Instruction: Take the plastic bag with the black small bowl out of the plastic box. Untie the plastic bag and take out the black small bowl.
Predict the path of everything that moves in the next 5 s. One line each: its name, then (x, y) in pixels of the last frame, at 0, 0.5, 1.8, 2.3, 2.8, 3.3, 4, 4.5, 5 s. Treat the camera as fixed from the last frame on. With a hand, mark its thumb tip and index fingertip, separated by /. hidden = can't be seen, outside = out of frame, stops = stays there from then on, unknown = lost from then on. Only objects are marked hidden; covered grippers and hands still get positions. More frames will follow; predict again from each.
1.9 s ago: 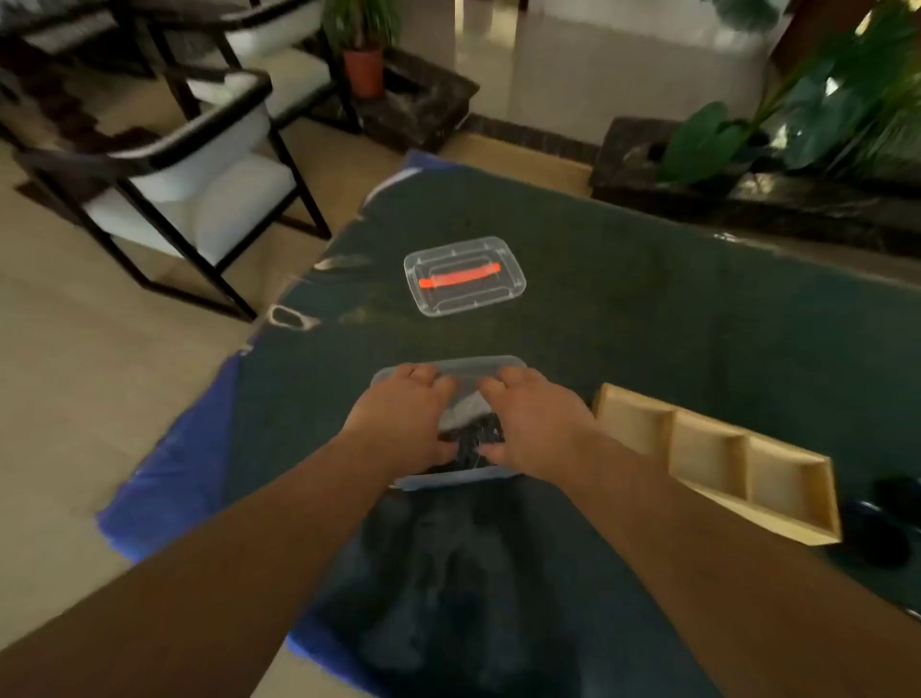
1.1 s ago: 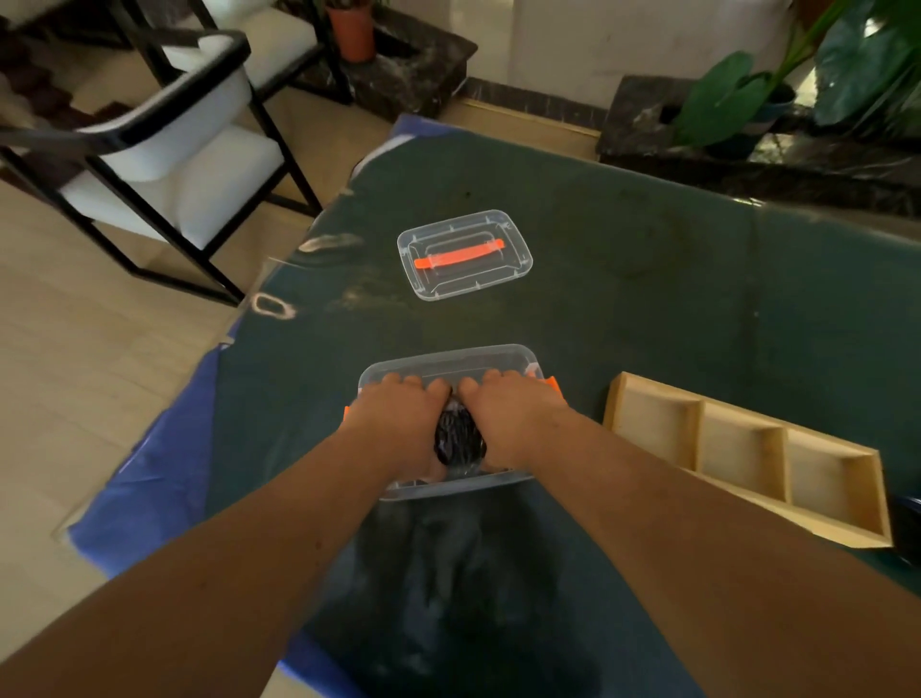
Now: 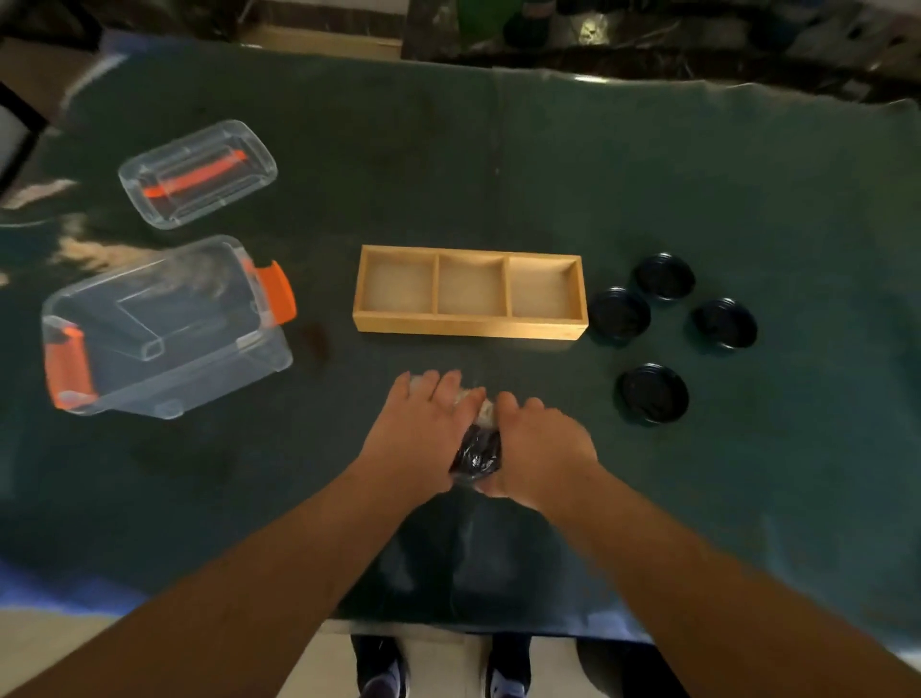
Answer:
clear plastic bag: (476, 439) (471, 434) (446, 436) (482, 434) (486, 418) (496, 419) (518, 460) (423, 416) (445, 430)
stack of small black bowls: (476, 450) (458, 425) (439, 444) (439, 444) (441, 439) (450, 440) (496, 422) (534, 408) (696, 308)
left hand: (459, 470)/(477, 382) (469, 463)/(445, 417) (409, 395)/(430, 419) (374, 391)/(390, 421) (409, 384)/(415, 401) (424, 386)/(425, 411) (397, 399)/(408, 411) (288, 397)/(293, 404) (301, 385)/(303, 391)
right hand: (472, 486)/(503, 415) (478, 415)/(487, 411) (440, 414)/(432, 422) (579, 405)/(591, 389) (434, 475)/(429, 362) (451, 478)/(430, 384) unknown

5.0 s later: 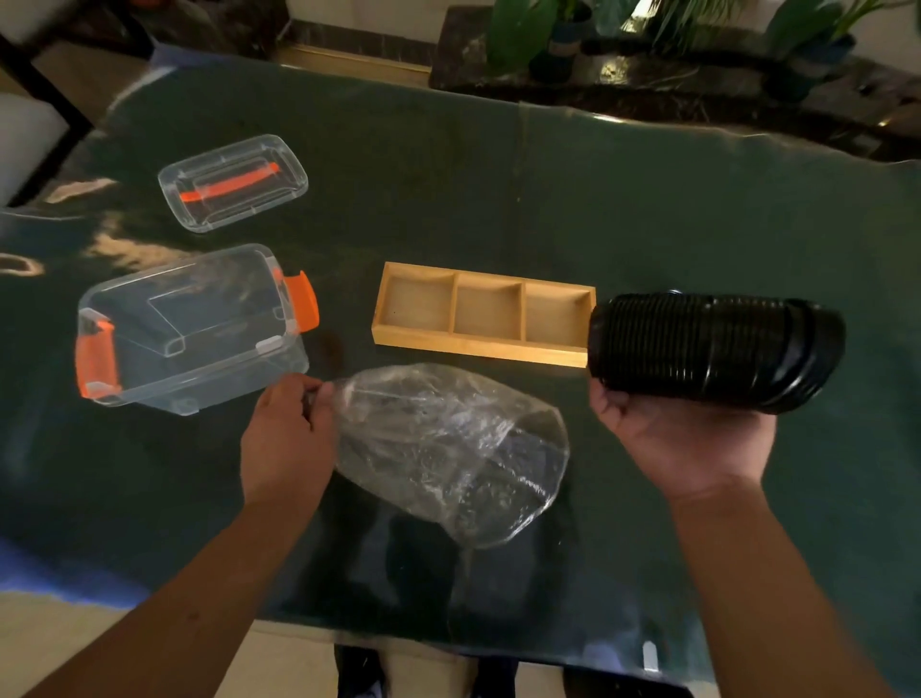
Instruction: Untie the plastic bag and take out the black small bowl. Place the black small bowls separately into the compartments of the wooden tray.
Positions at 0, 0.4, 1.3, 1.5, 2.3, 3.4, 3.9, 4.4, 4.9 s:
clear plastic bag: (453, 446) (449, 505) stops
stack of small black bowls: (712, 350) (551, 378) (455, 337) (406, 313) (313, 295) (341, 321) (397, 321) (406, 311) (417, 328)
stack of small black bowls: hidden hidden hidden hidden (443, 268) (417, 292) stops
stack of small black bowls: hidden hidden hidden hidden hidden hidden hidden (480, 328) (474, 291)
left hand: (321, 392)/(322, 398) (372, 370)/(350, 357) (396, 285)/(421, 312) (410, 333)/(384, 309) (330, 316)/(329, 290) (357, 339)/(343, 304) (424, 336)/(402, 297) (433, 323)/(423, 288) (434, 317)/(443, 316)
right hand: (723, 345)/(661, 313) (565, 372)/(542, 356) (474, 312)/(487, 297) (429, 309)/(449, 281) (414, 253)/(451, 242) (426, 374)/(435, 383) (424, 296)/(440, 293) (474, 296)/(466, 299) (446, 306)/(475, 256)

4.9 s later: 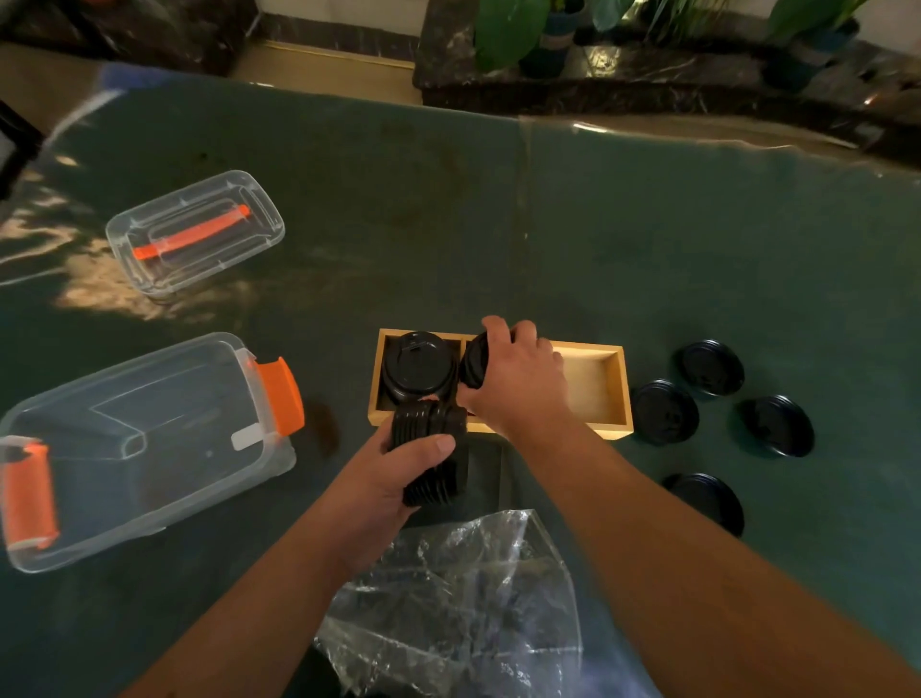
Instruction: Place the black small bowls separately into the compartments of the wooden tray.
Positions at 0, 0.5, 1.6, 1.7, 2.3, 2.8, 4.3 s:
stack of small black bowls: (429, 452) (472, 434) (579, 373) (576, 378) (578, 386) stops
stack of small black bowls: (486, 363) (501, 379) stops
small black bowl: (705, 505) (705, 505) hidden hidden (701, 506) (648, 466) (680, 471)
left hand: (450, 443)/(456, 417) (453, 397)/(484, 395) (573, 492)/(516, 487) (573, 502)/(514, 499) (590, 463)/(583, 474) (648, 470)/(645, 461) (673, 420)/(667, 456)
right hand: (455, 386)/(487, 323) (516, 409)/(519, 342) (559, 408)/(592, 321) (555, 412)/(588, 326) (673, 530)/(702, 518) (679, 534)/(682, 509) (689, 521)/(685, 510)

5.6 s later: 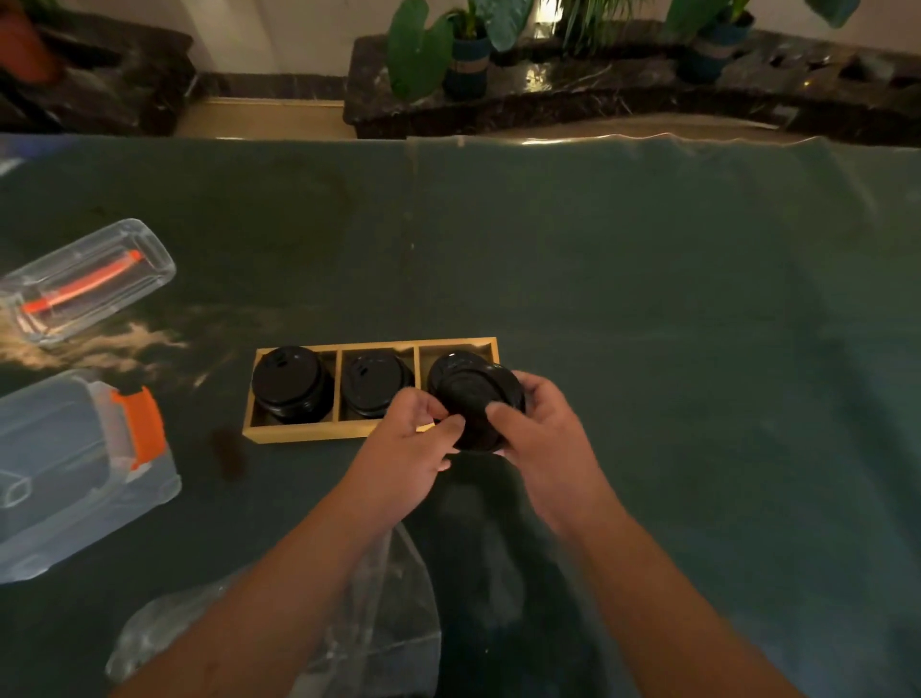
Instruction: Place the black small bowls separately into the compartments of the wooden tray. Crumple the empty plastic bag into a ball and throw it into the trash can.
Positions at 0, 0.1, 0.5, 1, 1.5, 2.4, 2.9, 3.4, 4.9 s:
clear plastic bag: (367, 626) (367, 626) (367, 626) (363, 665) (273, 499) hidden hidden hidden outside
small black bowl: (481, 404) (468, 388) (455, 372) hidden hidden hidden hidden hidden hidden
left hand: (457, 409)/(446, 414) (451, 393)/(431, 385) (453, 387)/(435, 356) (187, 529)/(182, 531) outside unknown
right hand: (487, 408)/(496, 380) (484, 378)/(489, 364) (467, 360)/(472, 346) (212, 641)/(242, 544) (110, 576)/(51, 587) unknown

